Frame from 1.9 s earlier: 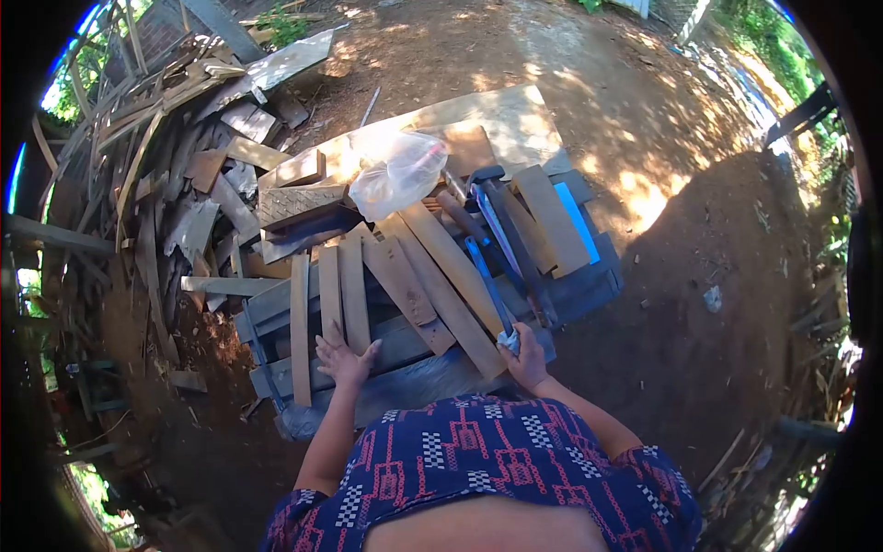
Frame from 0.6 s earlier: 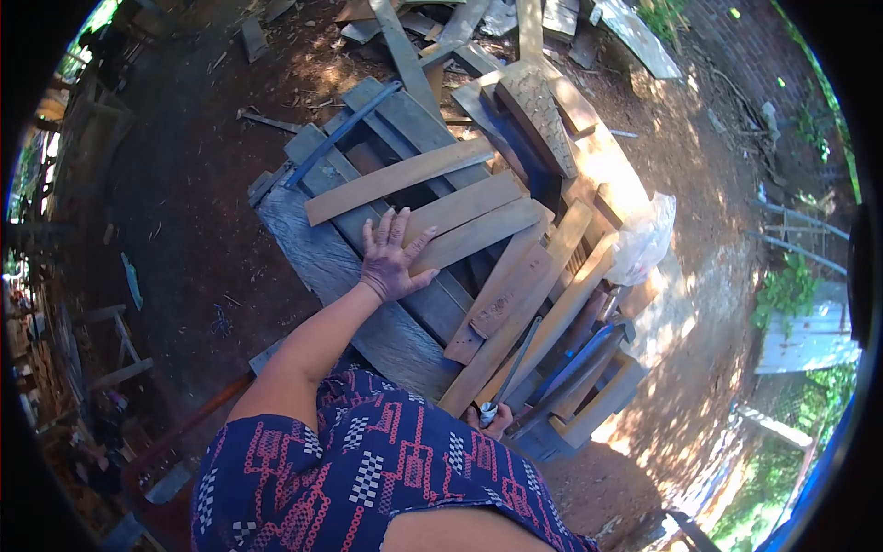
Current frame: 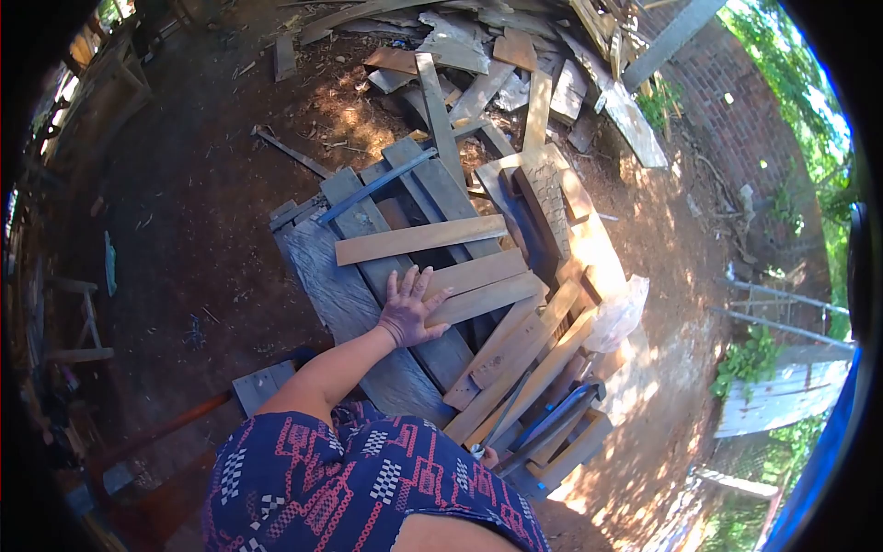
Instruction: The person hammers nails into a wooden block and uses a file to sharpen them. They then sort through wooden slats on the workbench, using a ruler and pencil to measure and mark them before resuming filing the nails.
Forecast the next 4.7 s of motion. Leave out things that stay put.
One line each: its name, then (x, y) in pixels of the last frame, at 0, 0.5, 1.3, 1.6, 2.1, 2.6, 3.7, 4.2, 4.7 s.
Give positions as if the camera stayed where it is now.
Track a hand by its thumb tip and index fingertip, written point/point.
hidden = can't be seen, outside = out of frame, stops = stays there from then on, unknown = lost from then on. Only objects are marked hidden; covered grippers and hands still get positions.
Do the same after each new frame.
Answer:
metal file with cloth-wrapped handle: (499, 421) (504, 421) (503, 381) (497, 399) stops
U-shaped wooden block assembly: (573, 448) (573, 448) (573, 448) (573, 448) (574, 451) (571, 447) (585, 445) (639, 389) (633, 396)
left hand: (443, 327)/(449, 290) (442, 327)/(447, 289) (442, 327)/(448, 289) (446, 337)/(450, 296) (454, 371)/(454, 334) (461, 344)/(444, 311) (454, 336)/(442, 307) stops
right hand: (458, 447)/(487, 440) (474, 462)/(496, 454) (482, 426)/(507, 416) (575, 457)/(607, 456) (554, 470)/(583, 464) (571, 460)/(575, 455) (602, 462)/(592, 454) (652, 400)/(646, 400) (611, 418)/(625, 413)

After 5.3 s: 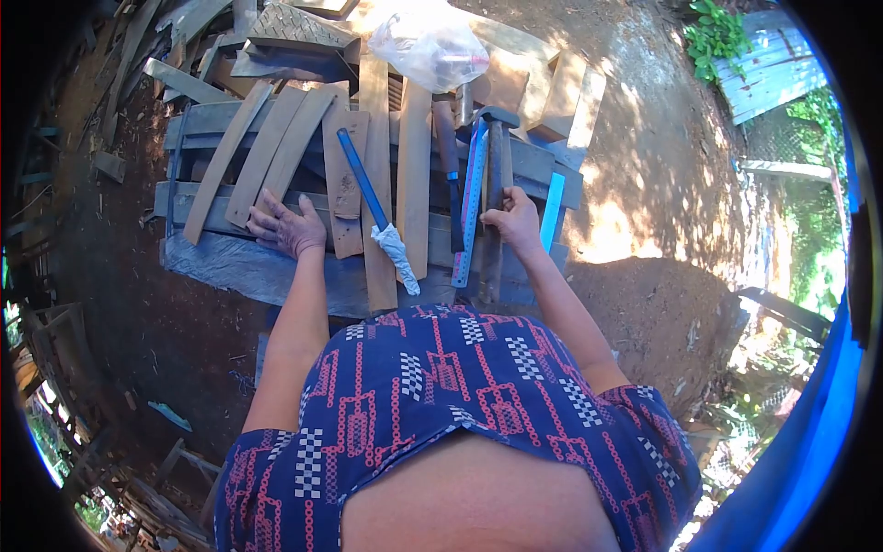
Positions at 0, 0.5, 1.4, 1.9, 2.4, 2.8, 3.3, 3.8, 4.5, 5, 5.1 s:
metal file with cloth-wrapped handle: (378, 214) (378, 214) (374, 213) (385, 210) (495, 298) (521, 326) (570, 286) (550, 236) (470, 209) (536, 281) (544, 321)
claw hammer: (494, 193) (533, 123) (520, 123) stops
short wooden slat: (349, 168) (349, 168) (349, 168) (349, 168) (349, 168) (349, 168) (371, 183) (341, 252) (346, 255) (416, 263) (437, 270)
short turquoise ruler: (552, 211) (552, 211) (552, 211) (552, 211) (552, 211) (552, 211) (552, 211) (559, 216) (438, 217) (357, 218) (357, 218)
left hand: (303, 197)/(263, 189) (303, 198)/(262, 191) (303, 200)/(260, 193) (304, 198)/(261, 191) (303, 225)/(265, 200) (335, 191)/(359, 167) (352, 196)/(375, 170) (341, 281)/(331, 250) (350, 285)/(340, 250) (409, 291)/(407, 256) (432, 297)/(434, 263)
right hand: (486, 216)/(495, 199) (525, 129)/(535, 112) (388, 262)/(383, 210) (396, 256)/(389, 235) (475, 322)/(480, 305) (494, 352)/(501, 342) (537, 295)/(550, 299) (542, 238)/(560, 238) (449, 236)/(466, 224) (507, 297)/(520, 298) (510, 331)/(519, 334)

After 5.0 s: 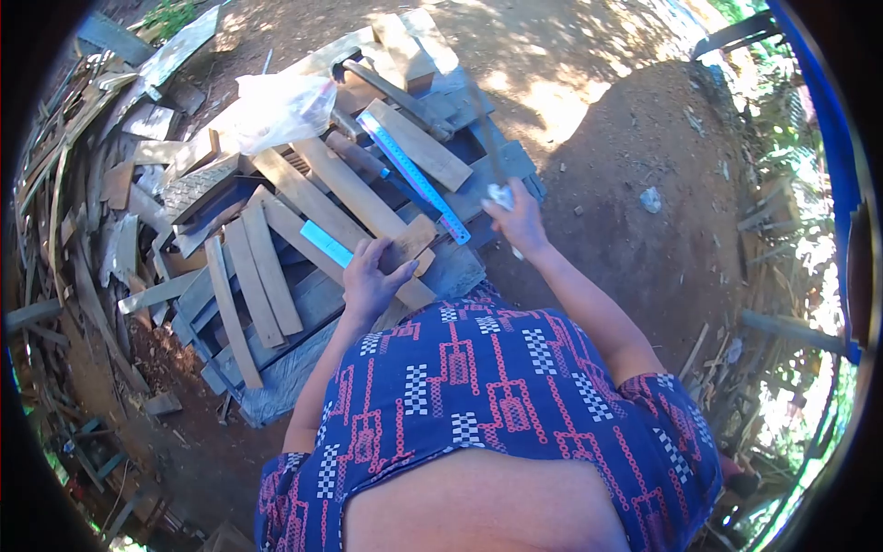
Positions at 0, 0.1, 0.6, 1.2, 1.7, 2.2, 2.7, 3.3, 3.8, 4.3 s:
metal file with cloth-wrapped handle: (495, 172) (536, 195) (534, 246) (549, 269) (422, 269) (373, 282) (346, 243) (533, 235) (498, 248) (480, 239)
short wooden slat: (404, 246) (423, 235) (408, 223) (383, 233) (358, 257) (328, 282) (326, 322) (435, 242) (424, 225) (423, 225)
left hand: (412, 265)/(389, 244) (432, 254)/(412, 232) (415, 238)/(402, 217) (388, 248)/(374, 224) (369, 271)/(346, 253) (330, 272)/(326, 266) (329, 321)/(326, 308) (455, 255)/(448, 231) (445, 230)/(437, 208) (452, 215)/(440, 210)
right hand: (485, 203)/(497, 195) (518, 226)/(529, 222) (520, 270)/(526, 271) (531, 289)/(537, 288) (443, 314)/(445, 300) (410, 320)/(412, 306) (378, 278)/(383, 261) (526, 269)/(525, 253) (498, 283)/(505, 274) (482, 276)/(492, 274)

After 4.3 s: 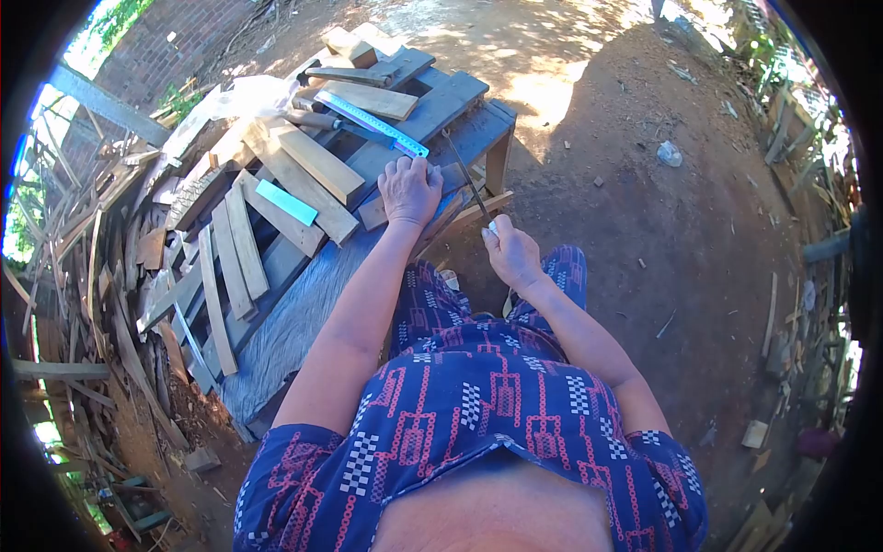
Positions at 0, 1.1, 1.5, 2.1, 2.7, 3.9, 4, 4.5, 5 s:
metal file with cloth-wrapped handle: (472, 189) (474, 197) (478, 204) (473, 191) (467, 181) (469, 187) (483, 218) stops
right hand: (485, 233)/(497, 230) (488, 239)/(498, 237) (497, 253)/(506, 252) (486, 236)/(496, 236) (481, 225)/(491, 225) (486, 238)/(494, 239) (497, 267)/(505, 269) (501, 275)/(510, 276) (503, 273)/(511, 273)

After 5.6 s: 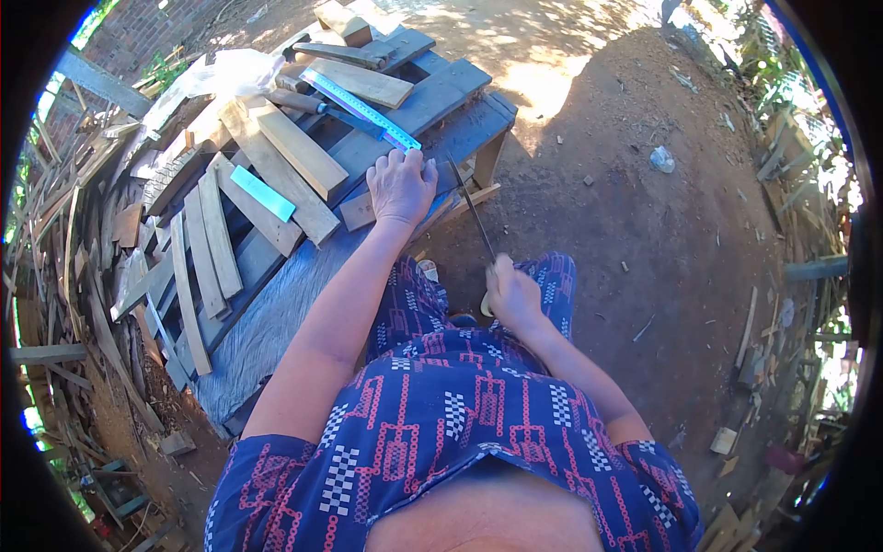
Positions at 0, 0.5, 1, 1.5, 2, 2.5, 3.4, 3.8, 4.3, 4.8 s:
metal file with cloth-wrapped handle: (475, 217) (478, 221) (478, 225) (476, 226) (473, 214) (464, 195) (471, 204) (485, 173) (457, 164) (454, 165)
left hand: (430, 167)/(417, 167) (431, 163)/(417, 164) (429, 163)/(417, 165) (431, 164)/(418, 165) (430, 164)/(417, 164) (429, 163)/(416, 166) (420, 153)/(409, 151) stops
right hand: (489, 270)/(498, 271) (492, 277)/(500, 276) (490, 283)/(498, 282) (488, 273)/(494, 273) (484, 267)/(493, 266) (479, 255)/(488, 254) (480, 249)/(491, 248) (492, 236)/(502, 238) (472, 214)/(481, 212) (469, 214)/(480, 215)

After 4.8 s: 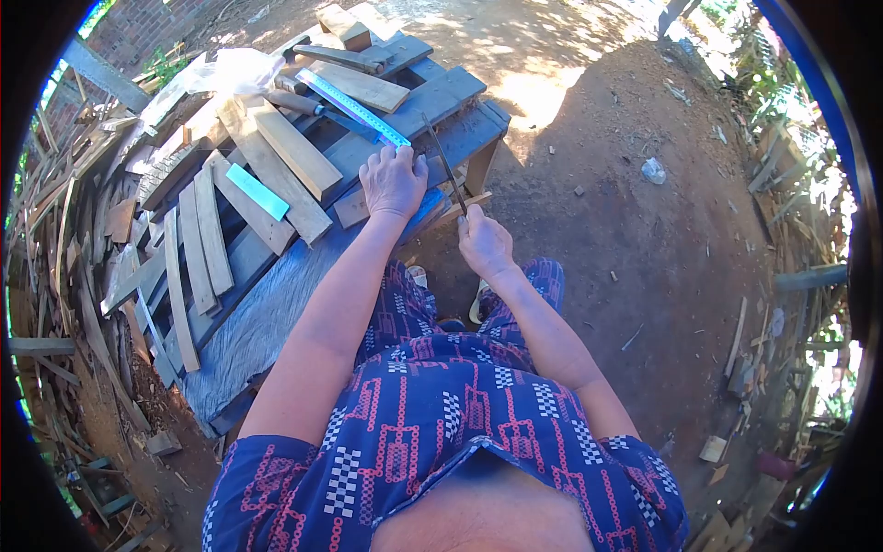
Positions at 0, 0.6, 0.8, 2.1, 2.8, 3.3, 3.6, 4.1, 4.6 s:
metal file with cloth-wrapped handle: (448, 171) (454, 182) (460, 197) (446, 164) (465, 211) (462, 205) (441, 155) (443, 161) (450, 176)
right hand: (461, 220)/(472, 221) (467, 228)/(474, 229) (474, 246)/(482, 247) (460, 209)/(469, 212) (479, 257)/(486, 257) (478, 261)/(486, 261) (458, 200)/(463, 202) (459, 204)/(467, 207) (463, 218)/(472, 220)

